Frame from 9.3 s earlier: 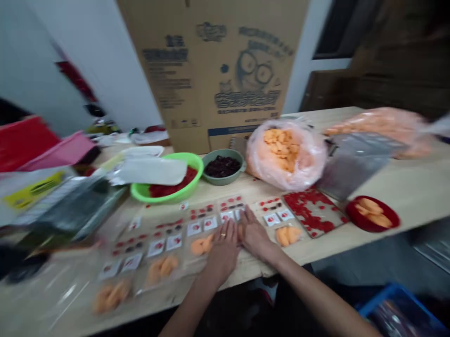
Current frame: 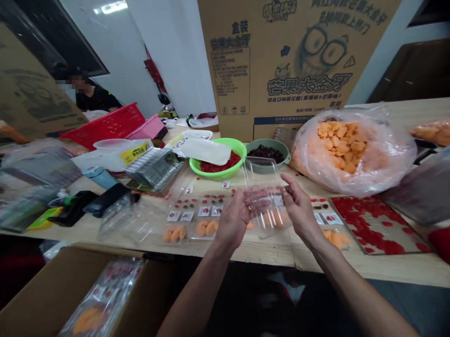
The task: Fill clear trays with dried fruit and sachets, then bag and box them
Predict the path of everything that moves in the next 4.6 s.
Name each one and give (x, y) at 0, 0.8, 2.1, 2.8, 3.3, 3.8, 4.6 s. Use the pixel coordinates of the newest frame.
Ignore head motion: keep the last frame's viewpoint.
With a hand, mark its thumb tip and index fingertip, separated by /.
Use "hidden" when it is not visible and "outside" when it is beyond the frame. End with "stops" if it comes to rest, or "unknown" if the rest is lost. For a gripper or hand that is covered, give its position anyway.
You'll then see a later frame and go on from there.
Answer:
clear plastic tray lid: (266, 197) (273, 214) (241, 226) (337, 224) (414, 222) (401, 238) (323, 225)
clear plastic tray lid: hidden (254, 214) (228, 214) (155, 170) hidden hidden hidden
left hand: (249, 190)/(258, 191) (259, 212)/(258, 212) (252, 226)/(251, 230) (149, 168)/(147, 171) (207, 175)/(205, 167) (319, 251)/(331, 249) (320, 263)/(323, 248)
right hand: (281, 190)/(280, 175) (268, 220)/(271, 192) (248, 235)/(243, 207) unknown

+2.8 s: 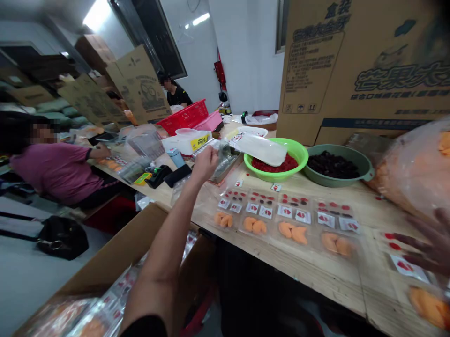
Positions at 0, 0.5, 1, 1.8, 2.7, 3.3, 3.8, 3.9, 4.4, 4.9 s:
clear plastic tray lid: outside outside outside (425, 281) (447, 296) stops
left hand: (219, 154)/(218, 157) (267, 171)/(264, 162) (420, 316)/(448, 325) (422, 335)/(434, 317) (284, 233)/(281, 214) (265, 228)/(256, 208) (260, 215)/(256, 201) (249, 206)/(248, 196) (248, 207)/(241, 196) (240, 197)/(236, 192)

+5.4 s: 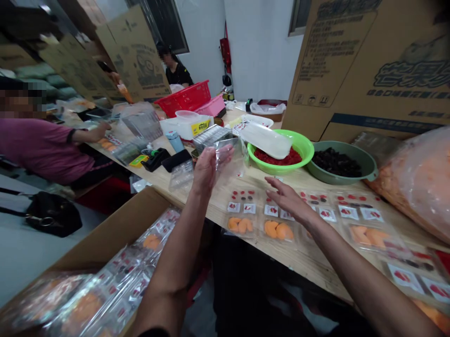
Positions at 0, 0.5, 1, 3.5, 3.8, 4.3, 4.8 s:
clear tray of dried fruit and sachets: (242, 213) (242, 213) (242, 213) (243, 212) (258, 218) (283, 251) (281, 243)
clear plastic bag: (229, 157) (277, 166) (302, 186) (233, 182) (229, 184) (252, 191) (251, 189)
left hand: (217, 147)/(218, 150) (250, 161)/(251, 161) (284, 170)/(278, 184) (225, 216)/(228, 198) (214, 202)/(222, 190) (242, 213)/(255, 201) (246, 223)/(259, 211)
right hand: (267, 191)/(263, 178) (309, 171)/(313, 157) (351, 187)/(361, 167) (247, 208)/(248, 202) (265, 208)/(262, 200) (283, 233)/(273, 225) (286, 227)/(276, 215)

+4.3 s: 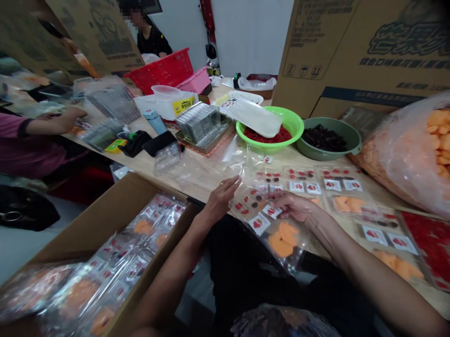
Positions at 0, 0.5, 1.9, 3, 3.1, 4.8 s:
clear tray of dried fruit and sachets: (271, 225) (270, 217) (234, 222) (221, 195) (221, 197) (221, 207)
clear plastic bag: (240, 171) (239, 169) hidden (218, 188) (219, 189) (221, 204)
left hand: (231, 194)/(244, 181) (235, 203)/(247, 189) unknown
right hand: (271, 208)/(262, 202) (274, 203)/(264, 193) (256, 240)/(258, 237) (247, 230)/(233, 214) (245, 227)/(231, 215) (241, 245)/(229, 237)

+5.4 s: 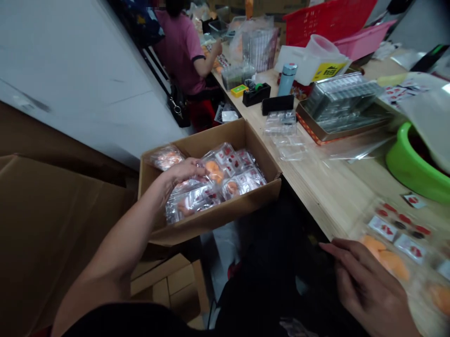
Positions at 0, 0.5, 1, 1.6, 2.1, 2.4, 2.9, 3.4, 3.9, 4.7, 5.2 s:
clear tray of dried fruit and sachets: (219, 166) (237, 161) stops
clear tray of dried fruit and sachets: (391, 243) (391, 243) (391, 243) (391, 243) (391, 243) (391, 243) (391, 243) (391, 243) (391, 243) (383, 227) (355, 216)
clear plastic bag: (219, 164) (237, 160) stops
clear plastic bag: hidden hidden hidden (360, 146) (387, 158) (377, 163) (371, 180) (360, 187) (360, 189) (379, 157) (351, 170)
left hand: (211, 175)/(209, 171) (226, 183)/(228, 174) (248, 162)/(246, 160) (349, 144)/(343, 147) (390, 165)/(367, 157) (372, 195)/(356, 192) (365, 203)/(363, 210) (349, 207)/(362, 203) (342, 202)/(354, 199) (347, 167)/(339, 161) (350, 209)/(360, 211)
right hand: (340, 265)/(323, 248) (347, 268)/(329, 255) (381, 288)/(359, 272) (426, 317)/(401, 301) (391, 228)/(375, 207) (367, 195)/(374, 181) (371, 220)/(390, 209) (380, 223)/(372, 210) (387, 223)/(375, 207) (398, 240)/(395, 231) (393, 229)/(390, 228)

